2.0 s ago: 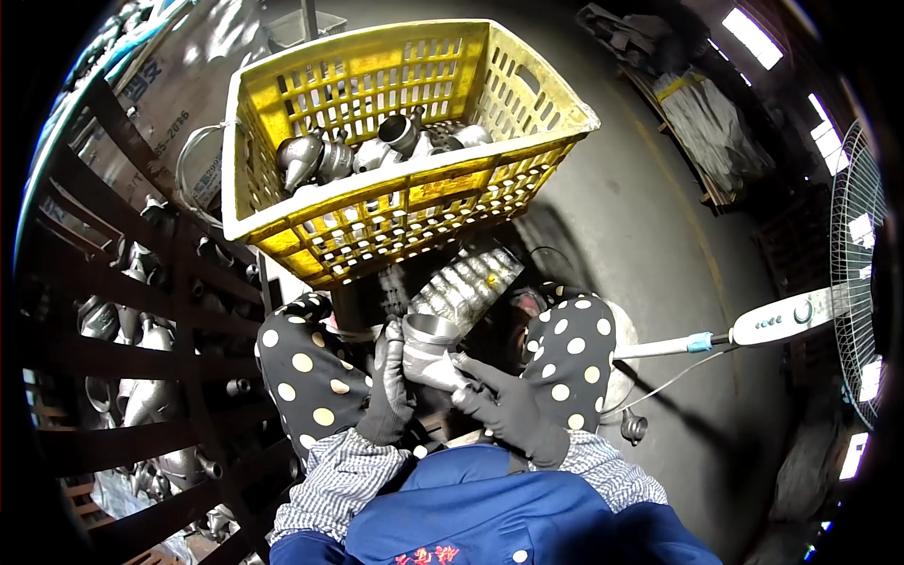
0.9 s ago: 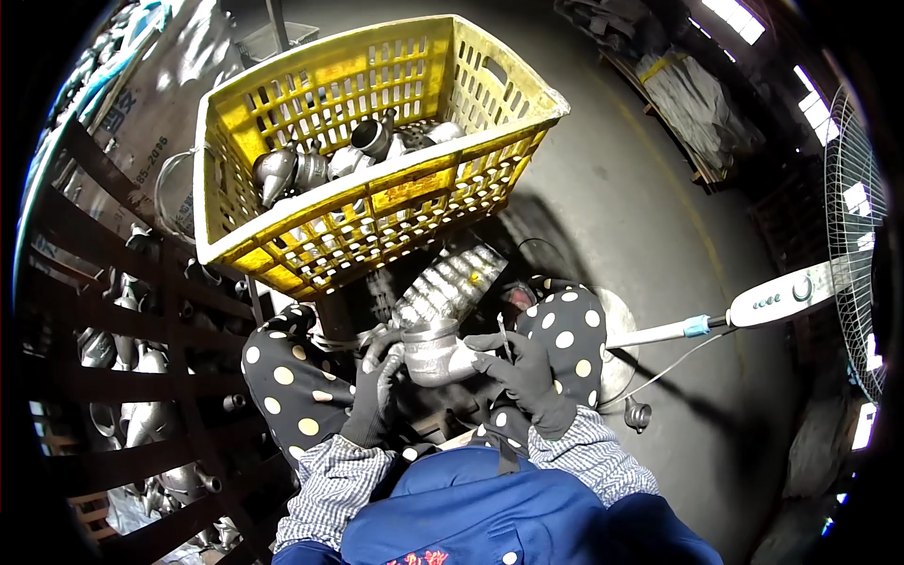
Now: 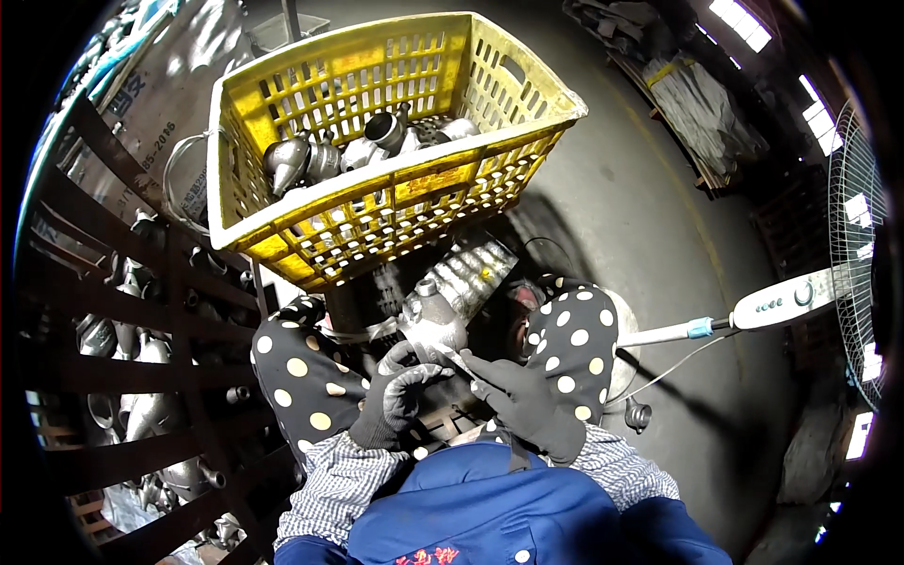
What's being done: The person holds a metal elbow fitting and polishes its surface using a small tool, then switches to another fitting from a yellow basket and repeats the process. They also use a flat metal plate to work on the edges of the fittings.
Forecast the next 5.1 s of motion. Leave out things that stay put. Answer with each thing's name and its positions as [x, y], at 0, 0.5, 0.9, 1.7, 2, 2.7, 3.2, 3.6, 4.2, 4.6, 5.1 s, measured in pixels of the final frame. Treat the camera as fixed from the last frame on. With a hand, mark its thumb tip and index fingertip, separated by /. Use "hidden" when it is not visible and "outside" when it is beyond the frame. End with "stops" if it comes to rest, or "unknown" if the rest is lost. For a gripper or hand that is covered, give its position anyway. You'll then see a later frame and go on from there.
silver cast metal elbow fitting: [431, 325] [428, 324] [431, 323] [434, 327] [436, 347] [462, 367] [469, 360] [468, 345] [456, 345] [449, 343] [448, 353]
small flat metal file: [460, 364] [443, 361] [452, 358] [449, 367] [495, 324] [502, 313] [520, 306] [543, 299] [525, 301] [520, 298] [516, 305]
left hand: [427, 368]/[429, 343] [424, 367]/[424, 341] [426, 367]/[426, 344] [431, 362]/[430, 343] [419, 353]/[419, 353] [447, 384]/[448, 356] [452, 377]/[452, 349] [411, 339]/[434, 343] [400, 338]/[415, 333] [392, 338]/[403, 332] [388, 336]/[409, 336]
right hand: [480, 388]/[468, 354] [464, 388]/[448, 357] [470, 384]/[457, 355] [472, 388]/[454, 366] [498, 359]/[489, 334] [482, 346]/[478, 320] [494, 334]/[487, 326] [511, 318]/[502, 315] [504, 314]/[501, 325] [505, 320]/[489, 315] [500, 317]/[490, 325]

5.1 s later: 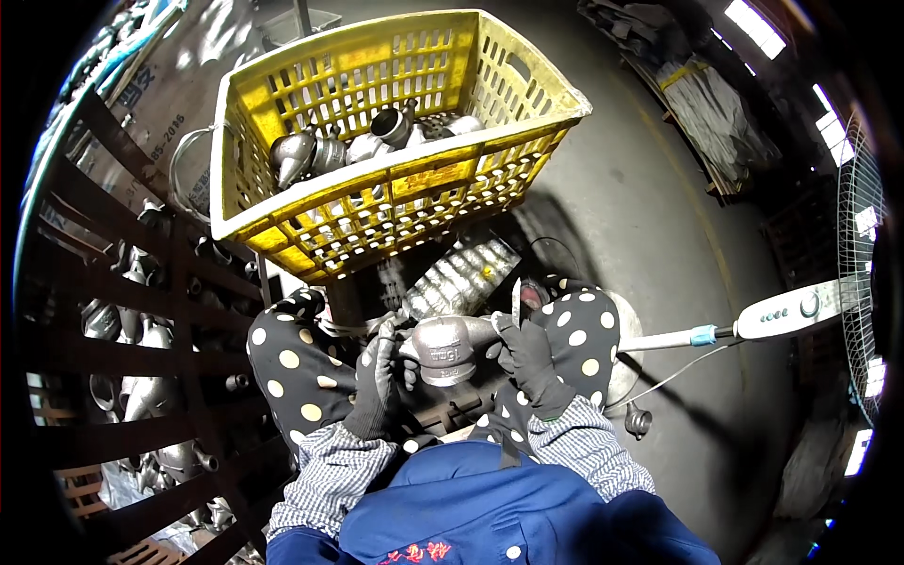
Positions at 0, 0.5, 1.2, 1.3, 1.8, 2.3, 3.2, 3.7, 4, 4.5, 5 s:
silver cast metal elbow fitting: hidden hidden hidden hidden hidden [358, 197] [349, 262] [444, 337] [446, 341] [455, 356] [434, 359]
small flat metal file: [516, 304] [509, 304] [482, 315] [484, 315] [459, 308] [453, 312] [482, 264] [525, 294] [512, 299] [481, 327] [481, 318]
right hand: [498, 315]/[489, 323] [493, 317]/[490, 337] [484, 340]/[470, 337] [486, 340]/[471, 336] [473, 317]/[454, 312] [461, 317]/[447, 313] [472, 298]/[448, 293] [497, 342]/[480, 325] [487, 332]/[479, 323] [471, 364]/[469, 341] [481, 347]/[473, 328]

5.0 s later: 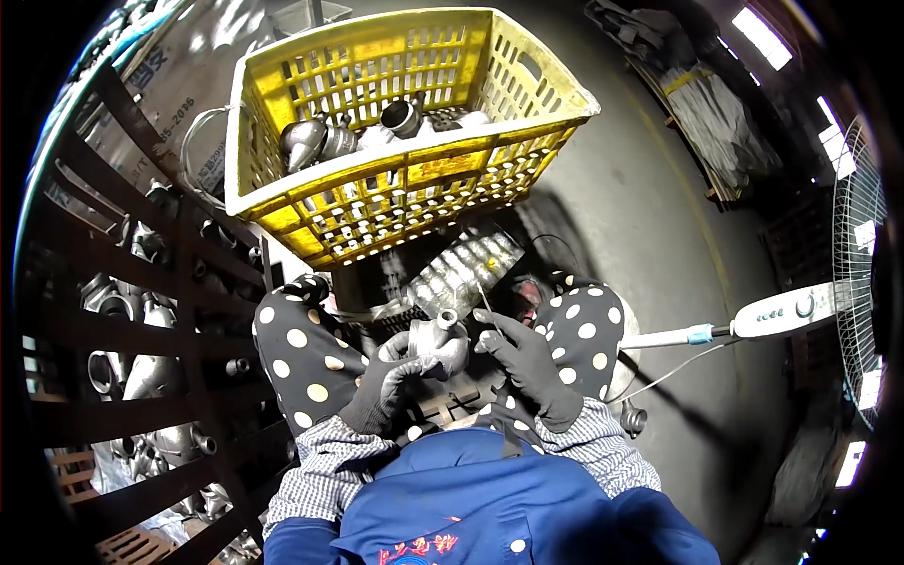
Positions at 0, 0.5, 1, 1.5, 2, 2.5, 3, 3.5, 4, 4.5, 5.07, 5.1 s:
silver cast metal elbow fitting: [439, 346] [448, 346] [440, 341] [414, 326] [410, 325] [409, 325] [419, 329] [418, 328] [410, 324] stops
small flat metal file: [487, 307] [480, 323] [484, 309] [466, 320] [435, 349] [444, 360] [438, 367] [454, 368] [437, 346] [447, 358] [445, 348] [442, 347]
left hand: [433, 359]/[433, 337] [441, 380]/[442, 360] [432, 375]/[444, 342] [412, 364]/[423, 337] [412, 363]/[418, 343] [402, 361]/[409, 331] [404, 362]/[418, 346] [408, 364]/[416, 344] [407, 358]/[406, 337] stops
right hand: [487, 334]/[478, 316] [485, 334]/[459, 341] [475, 336]/[459, 316] [495, 359]/[483, 325] [469, 380]/[443, 347] [477, 384]/[455, 358] [464, 376]/[456, 386] [482, 379]/[466, 364] [466, 374]/[447, 346] [479, 381]/[460, 357] [472, 375]/[459, 349] [471, 378]/[458, 351]

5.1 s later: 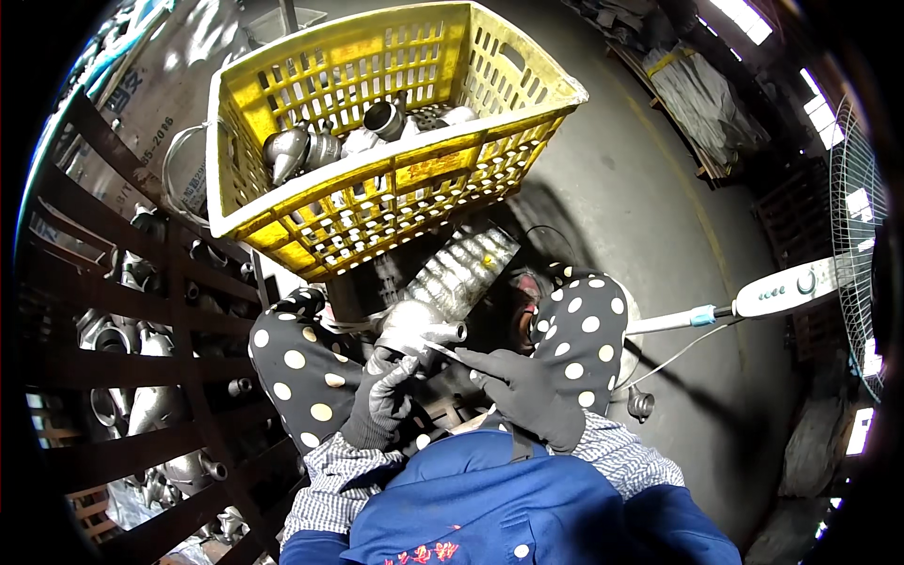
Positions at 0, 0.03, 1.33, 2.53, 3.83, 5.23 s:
silver cast metal elbow fitting: [411, 329] [411, 329] [409, 331] [417, 352] [449, 358] [423, 339]
small flat metal file: [448, 353] [445, 352] [444, 355] [462, 360] [426, 314] [457, 353]
left hand: [411, 361]/[408, 342] [411, 362]/[408, 342] [421, 365]/[417, 349] [393, 341]/[401, 335] [437, 384]/[441, 361] [424, 370]/[419, 353]
right hand: [478, 378]/[462, 353] [477, 380]/[461, 355] [470, 379]/[454, 354] [485, 382]/[469, 360] [446, 379]/[444, 305] [485, 381]/[466, 348]

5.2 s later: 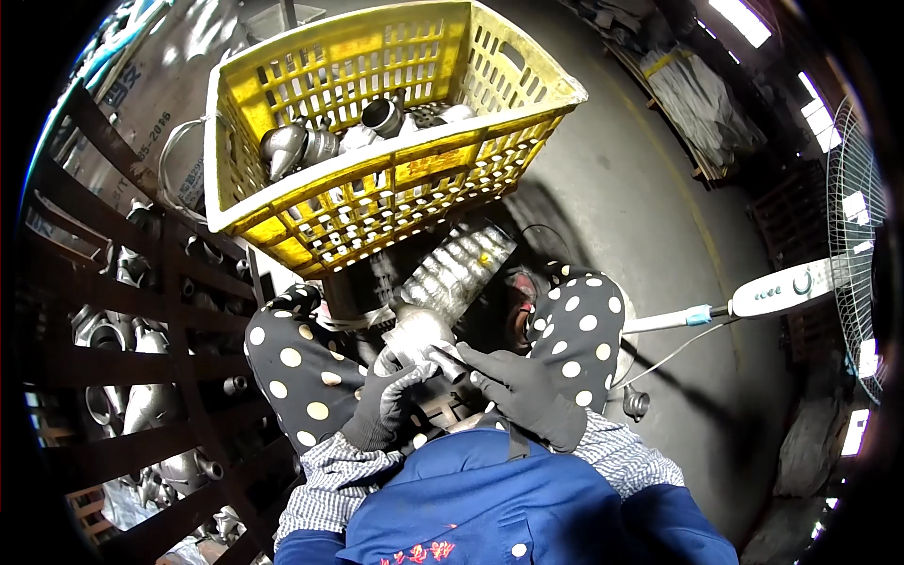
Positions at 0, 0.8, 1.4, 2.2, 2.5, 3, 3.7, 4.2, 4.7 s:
small flat metal file: [453, 352] [456, 350] [449, 356] [451, 358] [474, 315] [461, 317] [494, 319] [481, 321] [457, 357]
left hand: [420, 369]/[416, 351] [422, 363]/[416, 353] [422, 364]/[417, 351] [421, 364]/[417, 343] [424, 368]/[421, 346] [431, 377]/[432, 356] [431, 371]/[430, 349] [434, 374]/[431, 359] [428, 377]/[432, 360]
right hand: [482, 380]/[463, 346] [481, 378]/[467, 349] [476, 381]/[457, 352] [478, 384]/[461, 353] [474, 351]/[471, 320] [452, 358]/[460, 314] [477, 348]/[467, 326] [484, 354]/[476, 327] [495, 367]/[469, 345]

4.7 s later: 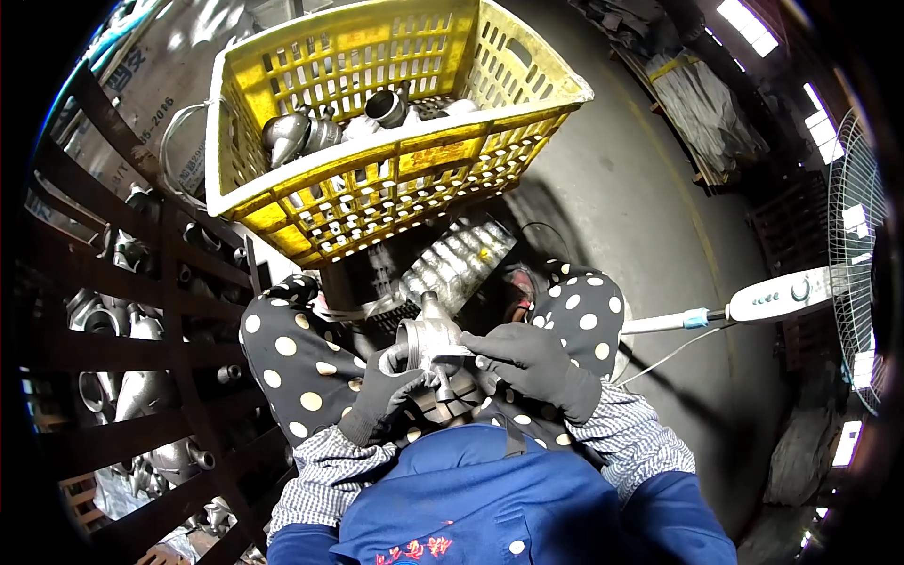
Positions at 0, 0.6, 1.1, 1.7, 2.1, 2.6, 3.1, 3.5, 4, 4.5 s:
silver cast metal elbow fitting: [431, 342] [433, 343] [419, 340] [417, 324] [413, 323] stops
small flat metal file: [455, 350] [461, 348] [453, 355] [457, 346] [442, 342] [447, 352] [444, 339] [449, 331] [444, 338] [441, 337]
left hand: [425, 370]/[429, 353] [429, 370]/[430, 352] [422, 365]/[423, 347] [418, 355]/[425, 346] stops
right hand: [493, 361]/[468, 338] [500, 358]/[479, 335] [482, 375]/[469, 347] [479, 372]/[469, 338] [465, 373]/[447, 339] [474, 382]/[459, 356] [477, 367]/[451, 343] [477, 359]/[456, 333] [475, 363]/[453, 330] [476, 367]/[446, 337]

